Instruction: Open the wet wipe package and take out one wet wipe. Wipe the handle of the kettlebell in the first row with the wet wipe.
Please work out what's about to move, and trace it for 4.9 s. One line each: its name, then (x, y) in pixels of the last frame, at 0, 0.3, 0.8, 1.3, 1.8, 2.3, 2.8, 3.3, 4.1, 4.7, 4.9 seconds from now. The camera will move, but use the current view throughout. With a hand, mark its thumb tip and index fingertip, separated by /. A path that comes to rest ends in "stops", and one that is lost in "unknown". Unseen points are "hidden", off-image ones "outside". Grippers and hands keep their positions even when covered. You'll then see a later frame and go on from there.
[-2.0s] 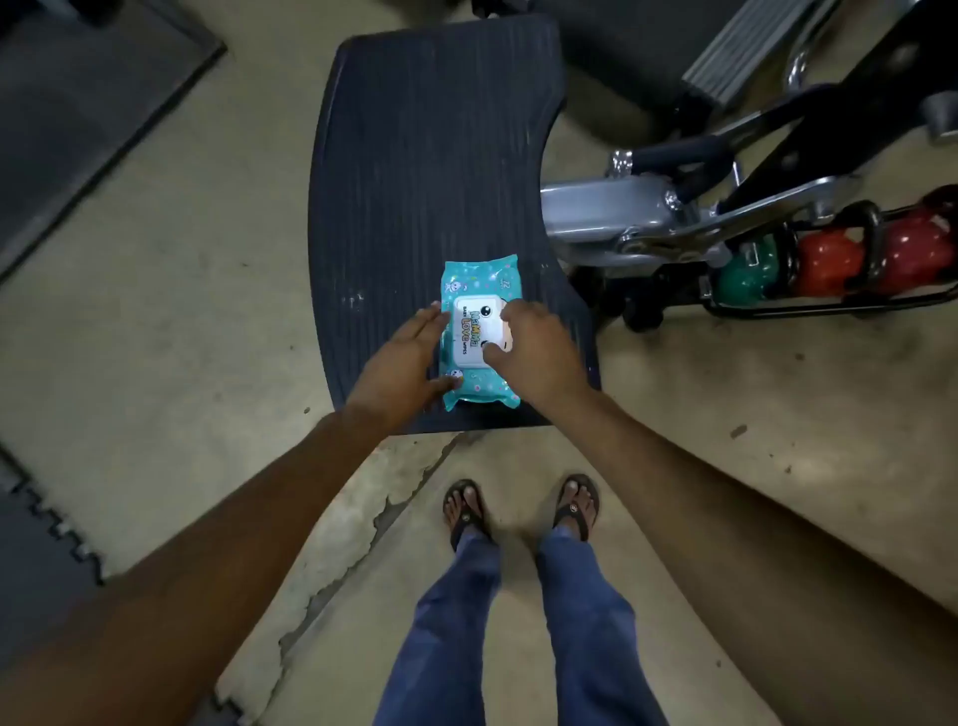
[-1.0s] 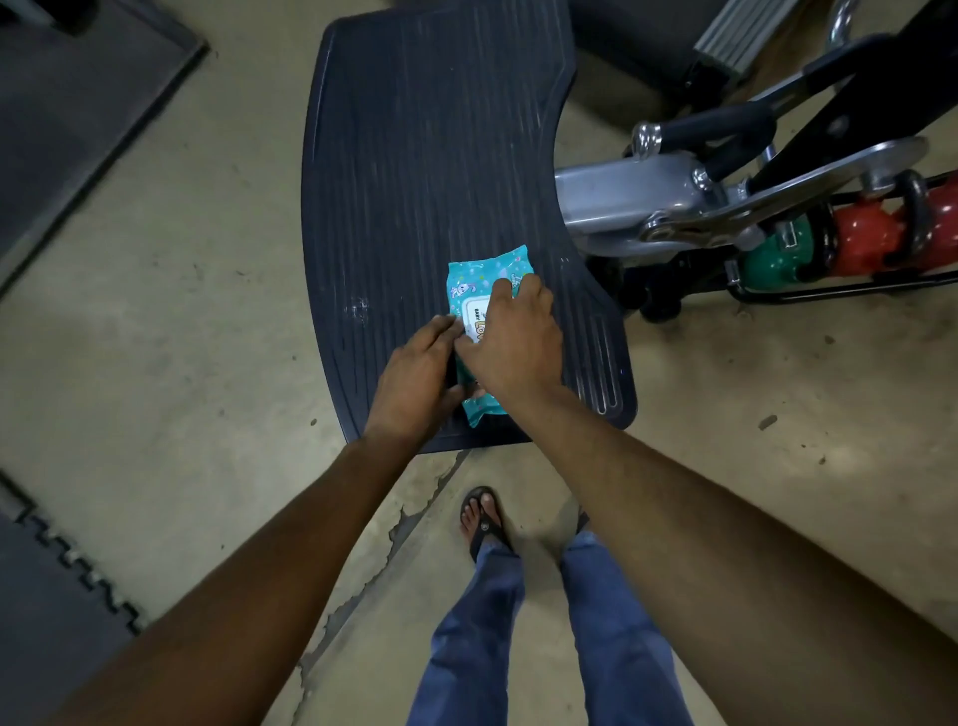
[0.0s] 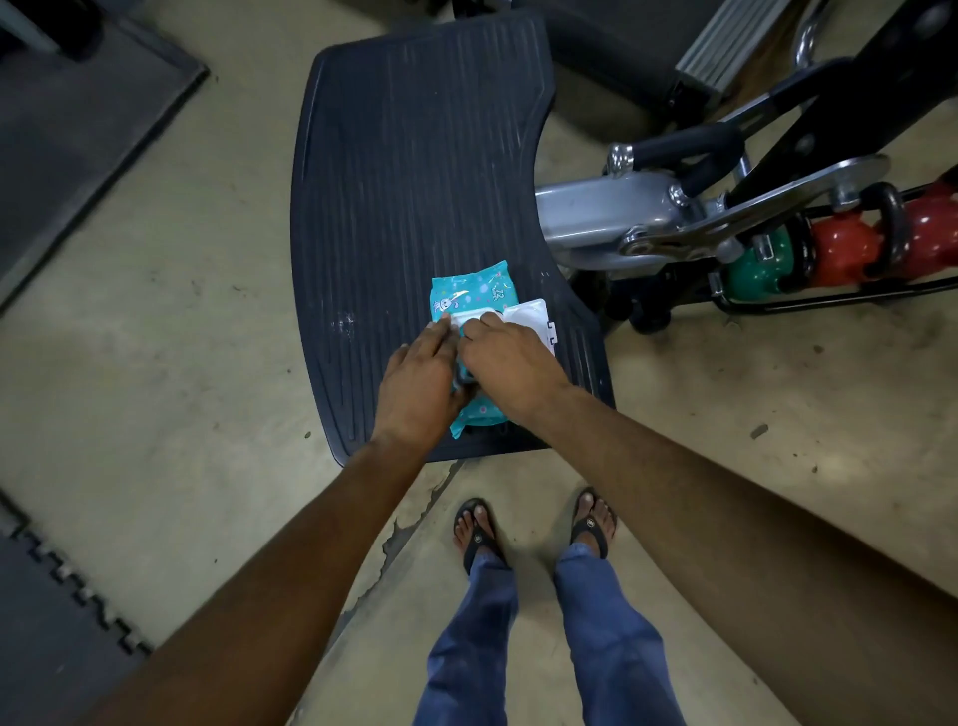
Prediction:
white wet wipe: hidden hidden hidden hidden (479, 342) (610, 245) hidden hidden outside outside outside
left hand: (478, 383)/(457, 318) (476, 378)/(453, 321) (472, 380)/(451, 321) (479, 380)/(455, 323) (482, 374)/(453, 324) (496, 305)/(523, 278) unknown
right hand: (473, 360)/(465, 327) (472, 363)/(458, 325) (467, 363)/(475, 336) (475, 364)/(460, 325) (481, 316)/(479, 328) (694, 170)/(700, 206) unknown

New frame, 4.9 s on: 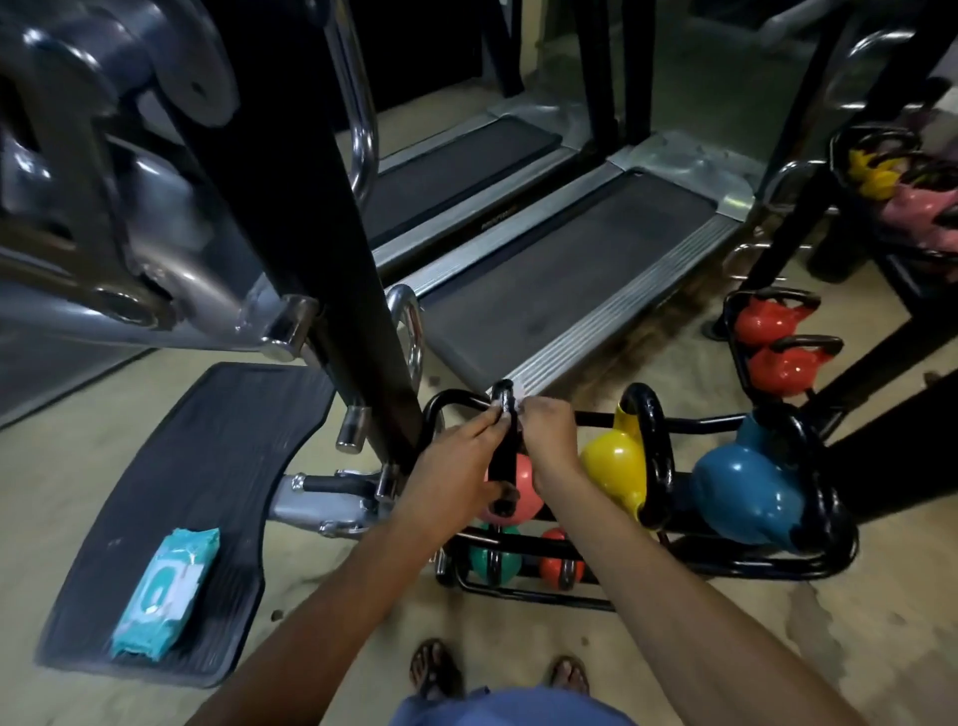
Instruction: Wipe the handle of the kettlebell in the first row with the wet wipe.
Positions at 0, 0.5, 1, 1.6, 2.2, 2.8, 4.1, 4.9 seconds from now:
white wet wipe: (513, 406) (519, 409) (485, 387) (506, 400) (520, 412) (482, 415) (498, 418) hidden
left hand: (509, 487)/(508, 403) (500, 479)/(510, 404) (491, 502)/(500, 443) (501, 485)/(510, 430) (512, 525)/(510, 449) (508, 547)/(517, 464) (514, 555)/(512, 481) (480, 421)/(505, 407)
right hand: (527, 408)/(513, 416) (516, 429)/(500, 429) (493, 383)/(501, 398) (518, 387)/(518, 412) (525, 413)/(516, 438) (482, 408)/(493, 405) (515, 436)/(489, 429) (507, 486)/(483, 461)

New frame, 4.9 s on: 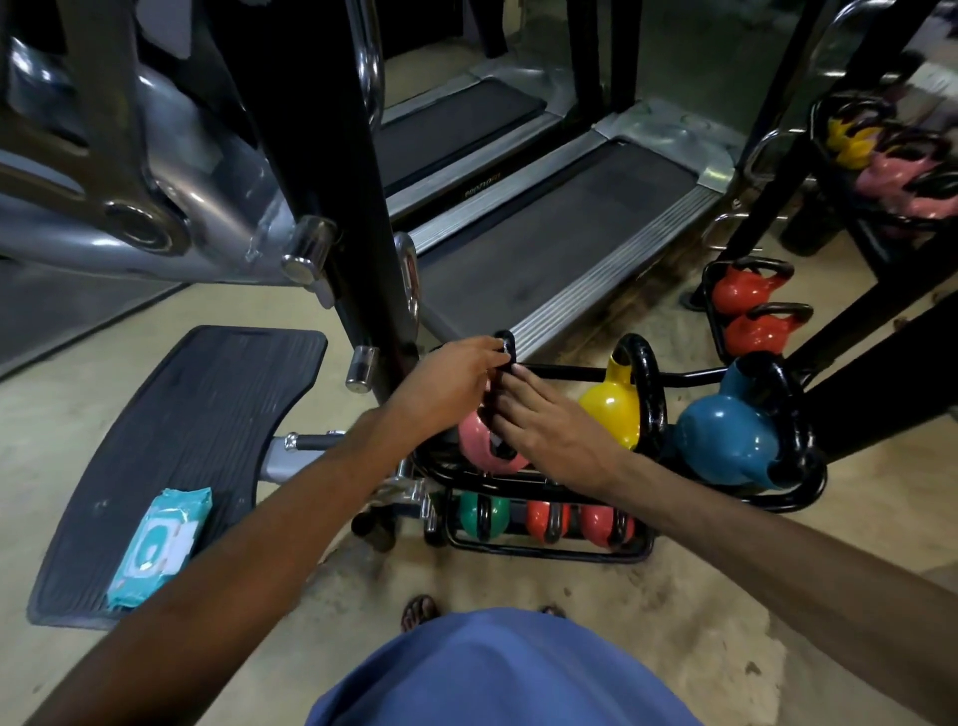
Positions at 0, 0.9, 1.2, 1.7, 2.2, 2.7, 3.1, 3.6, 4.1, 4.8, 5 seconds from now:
white wet wipe: hidden (500, 440) (522, 420) (524, 434) (525, 422) (515, 404) (487, 378) (513, 344) (486, 340) (516, 351) (517, 349)
left hand: (483, 365)/(507, 353) (502, 402)/(510, 348) (504, 421)/(508, 349) (508, 421)/(510, 350) (507, 422)/(509, 350) (492, 471)/(509, 411) (502, 447)/(512, 394) (501, 433)/(512, 382) (504, 437)/(517, 366) (505, 445)/(517, 379) (504, 436)/(519, 376)
right hand: (509, 427)/(486, 405) (507, 447)/(508, 439) (524, 421)/(509, 415) (523, 446)/(512, 424) (522, 418)/(519, 418) (531, 393)/(509, 397) (522, 383)/(497, 382) (517, 344)/(510, 337) (489, 324)/(493, 336) (519, 352)/(511, 357) (517, 353)/(512, 351)

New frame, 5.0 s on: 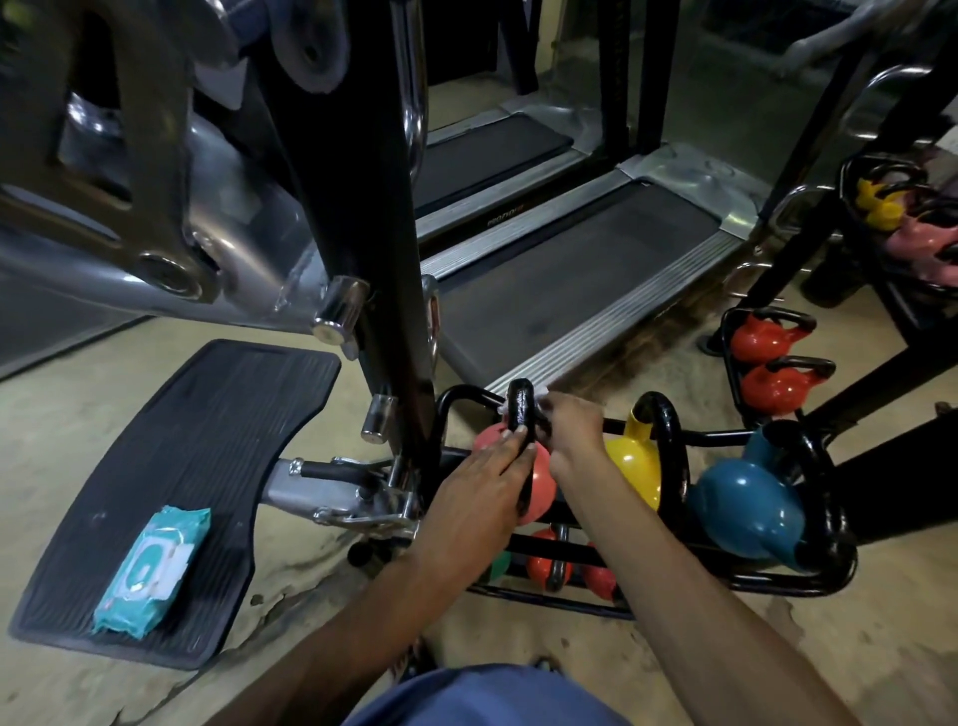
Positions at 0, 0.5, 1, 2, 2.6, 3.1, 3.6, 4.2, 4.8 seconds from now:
white wet wipe: (536, 401) (501, 386) (513, 419) (543, 502) (517, 498) (527, 505) (541, 468) (539, 444) (537, 419)
left hand: (518, 495)/(538, 433) (524, 496)/(538, 425) (519, 542)/(530, 484) (524, 590)/(525, 513) (495, 478)/(518, 429) (519, 474)/(533, 419) stops
right hand: (536, 405)/(531, 403) (510, 383)/(516, 396) (494, 417)/(514, 426) (496, 488)/(507, 490) (523, 522)/(520, 513) (526, 507)/(526, 494) (543, 468)/(522, 470) (544, 449)/(520, 447) (536, 426)/(507, 423)

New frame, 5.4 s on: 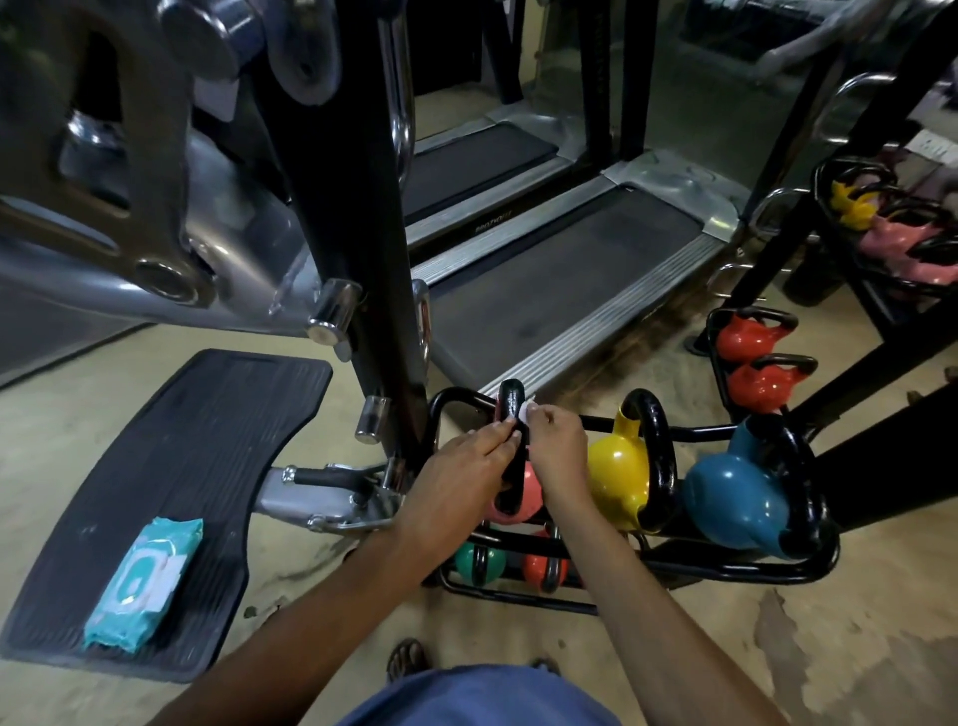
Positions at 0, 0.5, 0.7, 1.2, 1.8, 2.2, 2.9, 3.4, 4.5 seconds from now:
white wet wipe: (525, 410) (515, 372) (492, 389) (508, 374) (533, 411) (518, 393) hidden hidden (528, 489)
left hand: (504, 484)/(521, 429) (507, 473)/(524, 419) (502, 469)/(527, 412) (506, 478)/(524, 413) (500, 486)/(521, 425) (517, 543)/(523, 460) (519, 569)/(510, 500) (522, 610)/(508, 539) (507, 496)/(519, 421)
right hand: (532, 411)/(517, 431) (517, 379)/(517, 398) (496, 379)/(505, 392) (512, 367)/(530, 388) (533, 410)/(524, 415) (519, 391)/(511, 395) (473, 450)/(509, 455) (490, 490)/(509, 494) (529, 490)/(523, 488)

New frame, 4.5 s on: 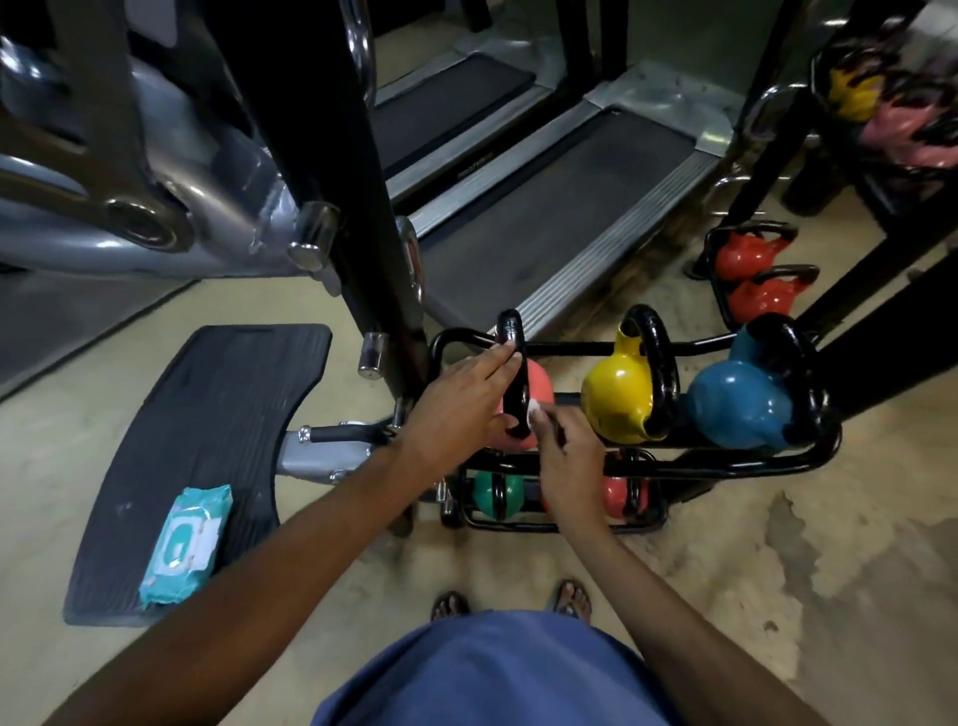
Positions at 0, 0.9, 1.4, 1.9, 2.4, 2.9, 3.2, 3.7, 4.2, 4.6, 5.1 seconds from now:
white wet wipe: (534, 410) (531, 355) (522, 434) (526, 430) (532, 364) (501, 349) (518, 321) (524, 342) (530, 363) (608, 309) hidden
left hand: (515, 419)/(518, 345) (519, 415)/(522, 343) (525, 386)/(522, 337) (524, 386)/(525, 336) (521, 394)/(522, 339) (516, 431)/(520, 370) (497, 421)/(518, 362) (506, 419)/(518, 353) (504, 429)/(515, 368) (590, 419)/(589, 366) (681, 404)/(676, 328)
right hand: (535, 410)/(529, 410) (536, 367)/(516, 372) (528, 430)/(533, 433) (536, 429)/(538, 427) (531, 375)/(523, 372) (518, 344)/(499, 350) (522, 318)/(518, 341) (489, 321)/(490, 317) (528, 362)/(521, 393) (608, 296)/(623, 322) (643, 296)/(641, 301)

